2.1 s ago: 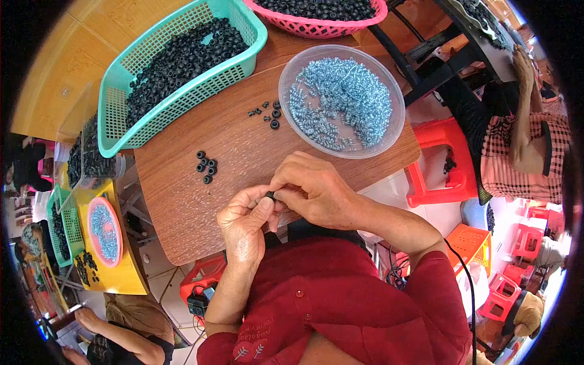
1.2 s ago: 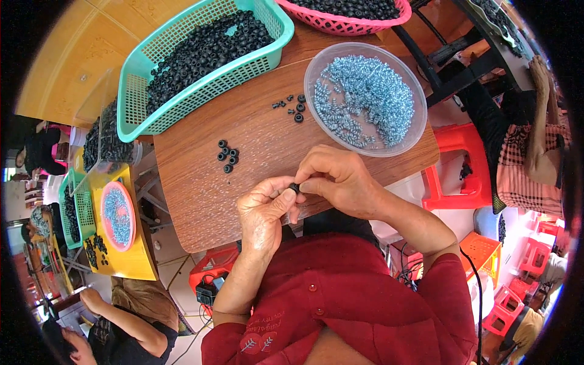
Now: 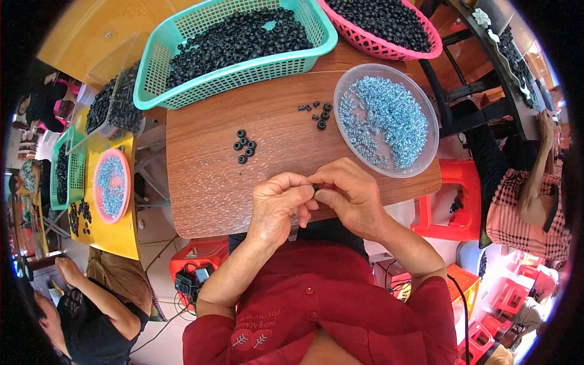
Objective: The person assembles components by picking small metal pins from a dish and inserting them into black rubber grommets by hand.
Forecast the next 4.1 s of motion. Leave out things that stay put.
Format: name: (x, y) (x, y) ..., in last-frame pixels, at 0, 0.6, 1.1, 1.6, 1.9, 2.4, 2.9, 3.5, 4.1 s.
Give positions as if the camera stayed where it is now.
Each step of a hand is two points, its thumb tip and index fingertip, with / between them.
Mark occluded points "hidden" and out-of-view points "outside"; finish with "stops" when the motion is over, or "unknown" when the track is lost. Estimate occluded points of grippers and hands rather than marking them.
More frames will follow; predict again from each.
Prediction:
black rubber grommet: (315, 189) (310, 184) (312, 187) (305, 181) (300, 178) hidden hidden hidden hidden
black rubber grommet: (321, 125) (321, 125) (321, 125) (321, 125) (321, 125) (321, 125) (316, 132) (305, 167) (302, 188)
left hand: (309, 189)/(311, 188) (300, 178)/(311, 181) (304, 185)/(317, 194) (298, 179)/(311, 188) (293, 177)/(304, 184) (291, 129)/(290, 117) (316, 140)/(316, 128) (300, 165)/(299, 157) (296, 193)/(294, 186)
right hand: (318, 198)/(314, 183) (314, 193)/(313, 171) (315, 203)/(313, 179) (310, 193)/(307, 171) (305, 191)/(302, 170) (407, 52)/(409, 45) (401, 63)/(404, 47) (325, 178)/(326, 167) (313, 196)/(319, 189)

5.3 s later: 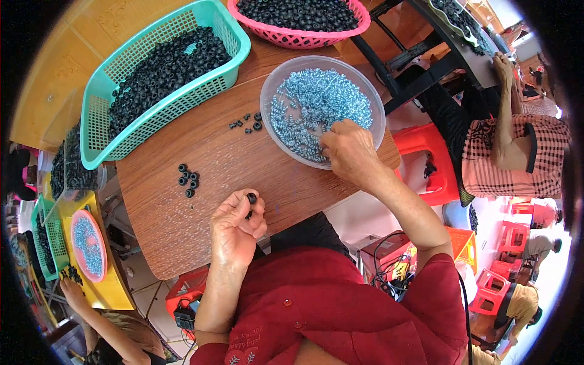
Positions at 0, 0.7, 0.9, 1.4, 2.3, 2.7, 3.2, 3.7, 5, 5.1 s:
black rubber grommet: (251, 198) (253, 198) (253, 197) (253, 198) (256, 199) (260, 200) (264, 203) (266, 206) (237, 190) (235, 190)
left hand: (241, 196)/(251, 195) (243, 196)/(252, 196) (242, 196)/(253, 196) (245, 197)/(253, 197) (247, 198)/(253, 197) (254, 200)/(259, 196) (263, 210)/(262, 196) (270, 212)/(265, 198) (227, 194)/(236, 187) (228, 194)/(236, 186)
right hand: (328, 150)/(329, 148) (329, 144)/(331, 141) (328, 142)/(330, 140) (329, 146)/(327, 138) (326, 147)/(326, 143) (313, 155)/(318, 152) (278, 210)/(280, 200) (278, 209)/(283, 210) (255, 214)/(243, 202) (250, 209)/(242, 198)

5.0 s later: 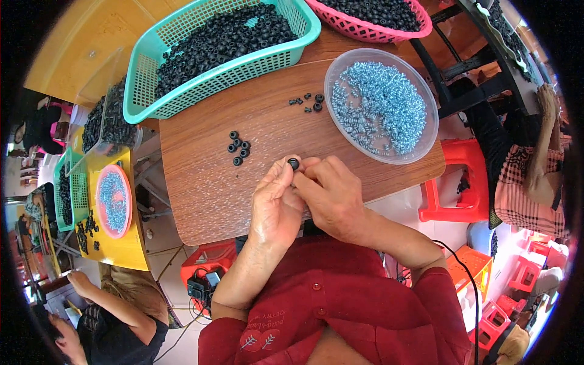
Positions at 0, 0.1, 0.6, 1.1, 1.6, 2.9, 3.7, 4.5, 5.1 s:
black rubber grommet: (293, 164) (292, 164) (296, 173) (309, 178) (311, 179) (310, 182) (308, 187) hidden hidden
left hand: (282, 167)/(292, 161) (284, 167)/(293, 161) (292, 179)/(294, 168) (307, 185)/(305, 171) (313, 186)/(308, 172) (297, 177)/(307, 185) (297, 183)/(305, 189) (303, 114)/(301, 95) (312, 119)/(311, 110)
right hand: (305, 192)/(297, 178) (302, 186)/(297, 173) (321, 177)/(317, 170) (321, 177)/(316, 170) (321, 177)/(319, 174) (315, 192)/(321, 178) (310, 194)/(321, 189) (390, 17)/outside (391, 64)/(390, 53)

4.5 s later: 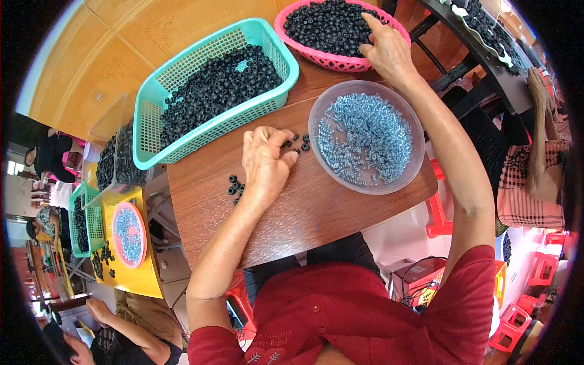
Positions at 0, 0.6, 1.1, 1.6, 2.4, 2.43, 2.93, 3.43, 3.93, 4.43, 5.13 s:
black rubber grommet: (306, 147) (302, 151) (292, 203) (296, 210) (302, 214) (301, 214) (301, 212) (305, 210) (301, 216) (290, 215) (279, 215)
small black plug: (297, 151) (297, 151) (297, 151) (297, 151) (297, 151) (297, 151) (297, 151) (297, 151) (297, 151) (297, 151) (296, 176)
left hand: (290, 156)/(286, 138) (299, 159)/(297, 152) (282, 206)/(291, 199) (298, 220)/(298, 202) (302, 218)/(301, 207) (301, 217)/(300, 207) (301, 217)/(302, 206) (303, 216)/(304, 203) (301, 223)/(298, 208) (287, 221)/(288, 209) (274, 219)/(277, 209)
right hand: (362, 45)/(363, 26) (362, 98)/(361, 87) (318, 202)/(316, 191) (307, 219)/(307, 210) (374, 171)/(371, 170) (373, 171)/(371, 170) (371, 164)/(373, 163) (321, 209)/(321, 202) (308, 219)/(311, 211) (291, 211)/(299, 210) (285, 175)/(289, 170)

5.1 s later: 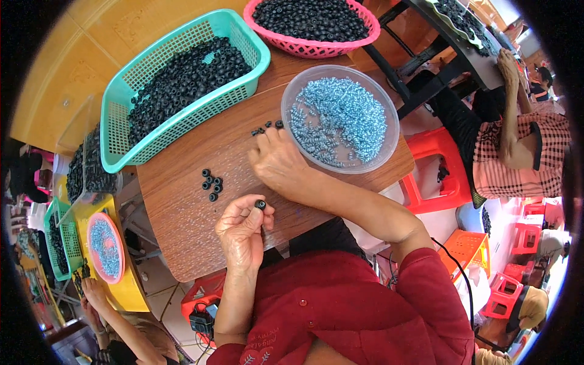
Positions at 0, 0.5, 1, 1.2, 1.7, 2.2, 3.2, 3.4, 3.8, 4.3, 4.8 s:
black rubber grommet: (260, 204) (264, 201) (271, 202) (273, 203) (277, 205) (285, 203) (279, 197) (280, 200) (279, 201) (287, 197) hidden
small black plug: (274, 163) (276, 185) (276, 202) (277, 202) hidden hidden hidden hidden hidden hidden hidden
left hand: (256, 209)/(257, 199) (262, 207)/(262, 196) (269, 209)/(267, 195) (271, 209)/(270, 195) (271, 208)/(275, 199) (278, 204)/(281, 200) (264, 199)/(281, 202) (269, 202)/(285, 205) (271, 203)/(284, 204) (276, 197)/(287, 199) (282, 133)/(278, 118)
right hand: (261, 164)/(264, 158) (280, 190)/(277, 182) (283, 205)/(278, 197) (283, 203)/(280, 197) (285, 205)/(280, 201) (291, 204)/(289, 196) (285, 209)/(282, 187) (284, 213)/(281, 191) (282, 214)/(281, 194) (293, 206)/(290, 188) (330, 40)/(334, 34)

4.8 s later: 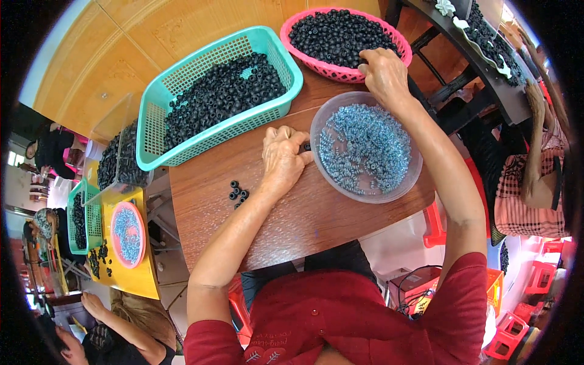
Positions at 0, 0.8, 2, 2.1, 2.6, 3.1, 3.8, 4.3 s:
black rubber grommet: (307, 147) (273, 191) (286, 227) (292, 229) (293, 228) (293, 226) (293, 225) (301, 221)
small metal pin: hidden hidden hidden hidden hidden hidden (359, 179) (308, 218)
left hand: (310, 156)/(307, 141) (272, 193)/(276, 184) (286, 230)/(287, 221) (291, 232)/(291, 223) (292, 231)/(293, 221) (292, 229)/(293, 220) (293, 229)/(293, 219) (301, 227)/(299, 215)
right hand: (361, 69)/(365, 63) (323, 179)/(317, 168) (357, 201)/(351, 192) (377, 189)/(371, 180) (374, 180)/(371, 177) (365, 180)/(366, 179) (365, 182)/(363, 179) (324, 220)/(319, 216)

